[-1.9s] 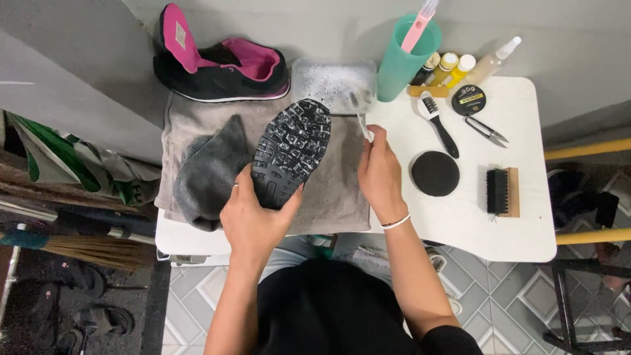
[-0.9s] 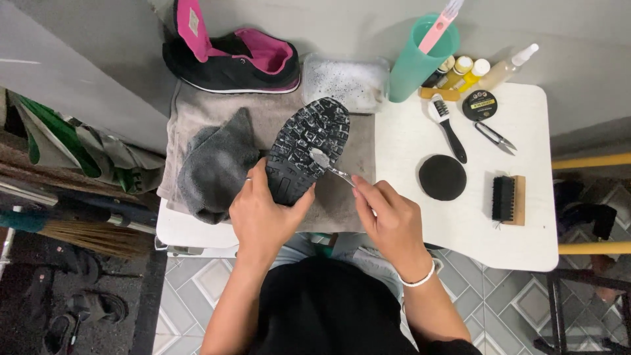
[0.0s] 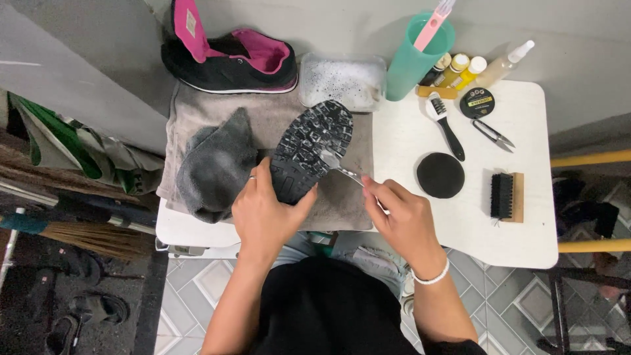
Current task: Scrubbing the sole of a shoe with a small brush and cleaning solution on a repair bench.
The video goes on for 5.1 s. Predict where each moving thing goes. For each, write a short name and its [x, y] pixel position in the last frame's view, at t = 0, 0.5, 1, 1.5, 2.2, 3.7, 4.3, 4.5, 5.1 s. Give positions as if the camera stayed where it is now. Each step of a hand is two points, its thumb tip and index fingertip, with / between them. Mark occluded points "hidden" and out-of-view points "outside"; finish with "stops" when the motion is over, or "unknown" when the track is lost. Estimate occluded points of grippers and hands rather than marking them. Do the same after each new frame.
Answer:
black sneaker with treaded sole: [311, 151] [313, 150] [319, 150] [311, 150] [278, 149] [306, 153] [297, 158] [268, 165] [315, 181]
white toothbrush: [359, 178] [365, 175] [401, 163] [434, 132] [381, 120] [361, 137] [390, 139] [393, 146] [393, 146]
left hand: [314, 191]/[268, 159] [316, 190]/[270, 159] [323, 187]/[277, 157] [318, 186]/[272, 157] [293, 182]/[248, 163] [310, 190]/[264, 161] [307, 196]/[257, 166] [287, 205]/[241, 178] [309, 220]/[271, 176]
right hand: [368, 190]/[361, 191] [370, 184]/[365, 182] [387, 179]/[385, 177] [410, 161]/[404, 153] [367, 154]/[364, 142] [378, 157]/[373, 143] [388, 143]/[390, 145] [383, 150]/[392, 139] [492, 199]/[509, 206]

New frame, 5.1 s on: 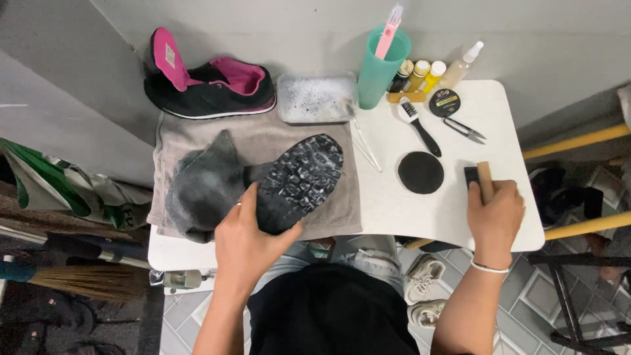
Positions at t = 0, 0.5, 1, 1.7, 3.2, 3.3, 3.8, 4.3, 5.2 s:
black sneaker with treaded sole: [299, 183] [320, 178] [318, 171] [324, 177] [323, 177] [323, 178] [324, 176] [322, 181] [319, 184]
wooden brush with black bristles: [481, 183] [368, 158] [336, 163] [344, 137] [365, 143] [361, 144] [331, 198] [371, 138] [323, 174]
left hand: [297, 222]/[255, 184] [322, 217]/[278, 180] [324, 210]/[281, 177] [329, 213]/[291, 182] [327, 216]/[281, 184] [330, 216]/[283, 183] [325, 218]/[280, 186] stops
right hand: [475, 185]/[492, 190] [366, 168]/[373, 141] [336, 179]/[335, 158] [340, 147]/[343, 126] [360, 153]/[368, 142] [359, 155]/[362, 146] [331, 210]/[327, 200] [366, 150]/[374, 143] [327, 184]/[327, 181]

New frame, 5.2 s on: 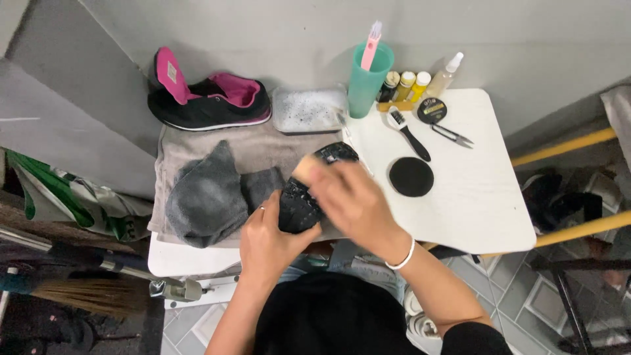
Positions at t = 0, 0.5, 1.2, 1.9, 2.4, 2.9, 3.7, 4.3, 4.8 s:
black sneaker with treaded sole: [312, 189] [316, 187] [313, 178] [316, 182] [314, 195] [231, 201] [167, 216] [254, 210] [264, 210]
wooden brush with black bristles: [312, 175] [348, 142] [324, 202] [311, 191] [418, 134] [462, 184] stops
dark gray cloth: [209, 196] [209, 196] [209, 196] [209, 196] [209, 196] [209, 196] [235, 188] [291, 184] [284, 204]
left hand: [319, 224]/[277, 193] [319, 223]/[278, 191] [314, 220]/[272, 189] [313, 227]/[275, 197] [311, 236]/[272, 201] [253, 239]/[215, 229] [203, 246]/[163, 241] [259, 244]/[204, 224] [272, 244]/[226, 219]
right hand: [317, 186]/[317, 183] [346, 154]/[346, 139] [323, 206]/[321, 202] [314, 204]/[308, 193] [419, 139]/[423, 138] [472, 184]/[473, 186] [276, 174]/[274, 171] [319, 145]/[321, 136] [297, 179]/[285, 175]

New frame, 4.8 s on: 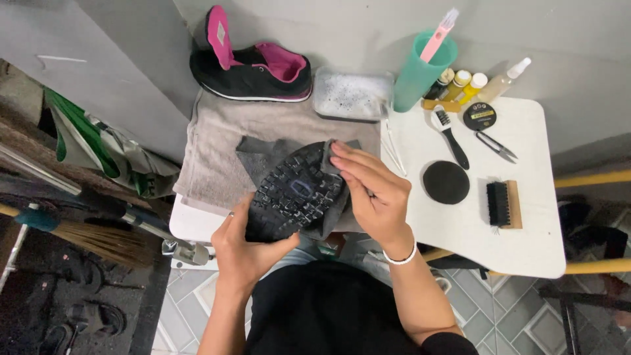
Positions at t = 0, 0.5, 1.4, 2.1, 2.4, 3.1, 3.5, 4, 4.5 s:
black sneaker with treaded sole: [294, 192] [293, 186] [309, 187] [320, 186] [309, 181] [304, 170] [311, 174] [318, 175] [316, 171]
dark gray cloth: [337, 192] [388, 182] [352, 203] [369, 213] [365, 190] [359, 193] [355, 191] [356, 197] [364, 194]
left hand: [296, 228]/[256, 194] [294, 221]/[255, 189] [311, 222]/[272, 188] [313, 221]/[279, 186] [309, 215]/[270, 181] [311, 212]/[264, 176] [314, 215]/[271, 179] [322, 213]/[278, 174] [316, 210]/[273, 172]
right hand: [342, 168]/[331, 161] [493, 187]/[490, 171] [366, 182]/[355, 176] [377, 145]/[370, 136] [343, 180]/[329, 166] [391, 180]/[386, 172] [358, 181]/[343, 167] [366, 193]/[349, 182] [390, 180]/[381, 171]

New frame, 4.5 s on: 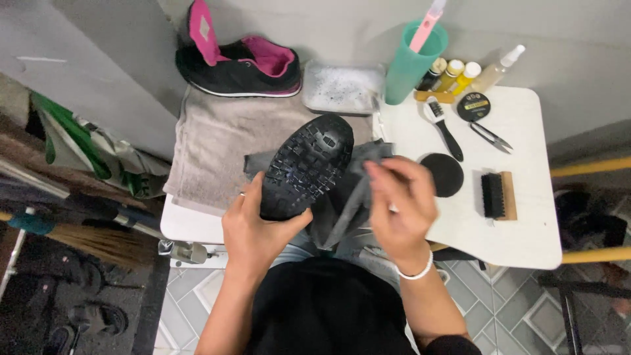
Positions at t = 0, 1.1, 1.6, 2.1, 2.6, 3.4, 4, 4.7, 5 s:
black sneaker with treaded sole: [306, 167] [311, 169] [292, 158] [312, 166] [315, 168] [321, 169] [307, 164] [320, 166] [322, 168]
dark gray cloth: [347, 192] [340, 190] [343, 194] [335, 201] stops
left hand: [307, 207]/[261, 170] [313, 207]/[269, 172] [296, 204]/[248, 167] [309, 207]/[268, 173] [310, 206]/[274, 172] [316, 206]/[278, 173] [302, 209]/[256, 174] [315, 209]/[276, 171] [320, 208]/[280, 170]
right hand: [379, 175]/[369, 166] [339, 179]/[333, 173] [372, 177]/[367, 177] [341, 174]/[332, 170] [342, 180]/[334, 176] [344, 183]/[347, 184] [344, 181]/[340, 182] [336, 181]/[331, 178] [348, 186]/[340, 183]

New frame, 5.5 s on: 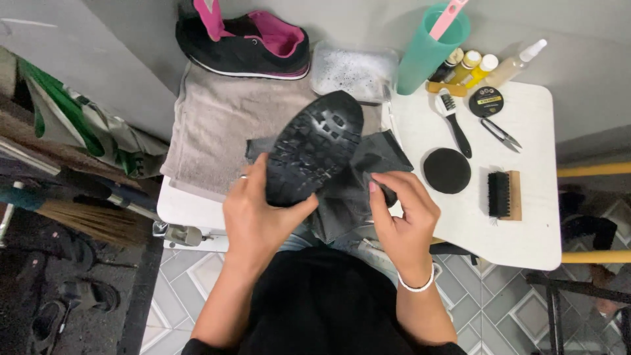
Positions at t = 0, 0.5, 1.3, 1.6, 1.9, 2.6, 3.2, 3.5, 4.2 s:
black sneaker with treaded sole: [314, 149] [322, 155] [320, 153] [325, 155] [317, 151] [324, 152] [329, 154] [319, 149] [327, 152]
dark gray cloth: [350, 192] [349, 181] [349, 174] [352, 176] [350, 178] [351, 174] [356, 173] [344, 182] [346, 189]
left hand: [309, 195]/[265, 153] [318, 198]/[276, 158] [318, 199]/[273, 159] [319, 198]/[279, 159] [316, 192]/[271, 155] [317, 194]/[278, 158] [319, 196]/[285, 160] [313, 197]/[270, 156] [324, 197]/[281, 156]
right hand: [375, 180]/[370, 174] [337, 183]/[332, 181] [340, 186]/[332, 179] [343, 184]/[336, 178] [343, 185]/[338, 183] [341, 177]/[338, 176] [342, 178]/[336, 177] [346, 178]/[343, 178] [337, 185]/[352, 177]

